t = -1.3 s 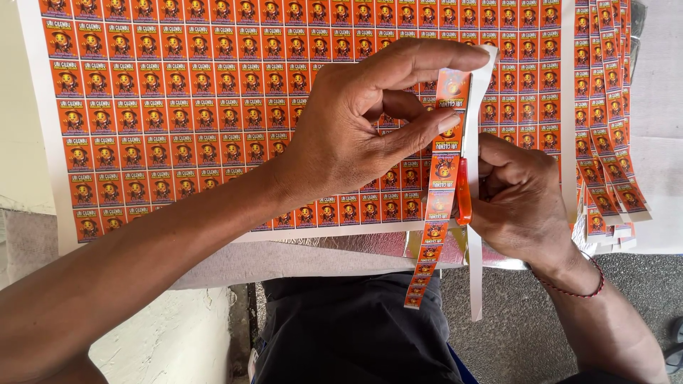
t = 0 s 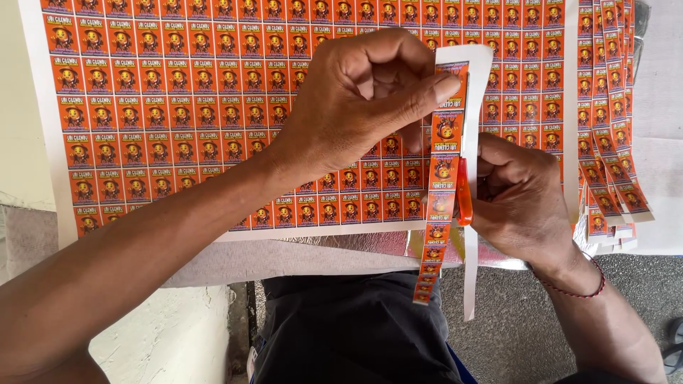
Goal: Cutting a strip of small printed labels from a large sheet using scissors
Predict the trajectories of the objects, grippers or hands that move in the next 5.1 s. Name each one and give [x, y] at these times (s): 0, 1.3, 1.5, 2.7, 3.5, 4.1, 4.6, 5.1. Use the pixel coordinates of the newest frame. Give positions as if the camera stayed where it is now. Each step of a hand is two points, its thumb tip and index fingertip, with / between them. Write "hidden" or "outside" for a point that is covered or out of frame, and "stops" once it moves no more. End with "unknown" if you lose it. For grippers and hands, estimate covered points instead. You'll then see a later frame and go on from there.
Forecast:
strip of orange printed labels: [444, 176] [442, 182] [442, 182] stops
left hand: [454, 90]/[431, 100] [450, 99]/[415, 126] [450, 99]/[414, 126] [453, 111]/[409, 131] [454, 114]/[408, 132] [452, 114]/[410, 132] [455, 115]/[408, 133] [451, 109]/[408, 129]
right hand: [423, 187]/[430, 171] [421, 201]/[437, 181] [420, 200]/[431, 175] [424, 197]/[427, 172] [423, 199]/[425, 176] [423, 199]/[430, 183] [423, 198]/[434, 178] [424, 192]/[425, 159]

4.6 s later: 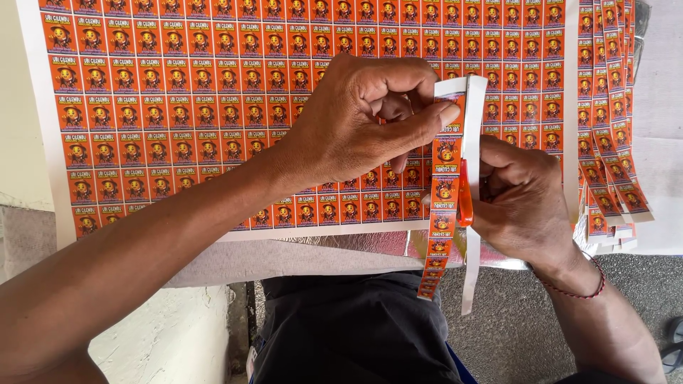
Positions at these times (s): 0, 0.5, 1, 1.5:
orange-handled scissors: [464, 177] [464, 171] [524, 130] [587, 126]
strip of orange printed labels: [444, 192] [444, 187] [413, 152] [403, 154]
white paper margin strip: [473, 194] [474, 190] [490, 203] [530, 201]
left hand: [457, 115]/[410, 132] [453, 109]/[409, 129] outside/[361, 20] [447, 82]/[436, 45]
right hand: [424, 198]/[435, 177] [425, 192]/[426, 159] [462, 152]/[483, 135] [500, 144]/[534, 125]

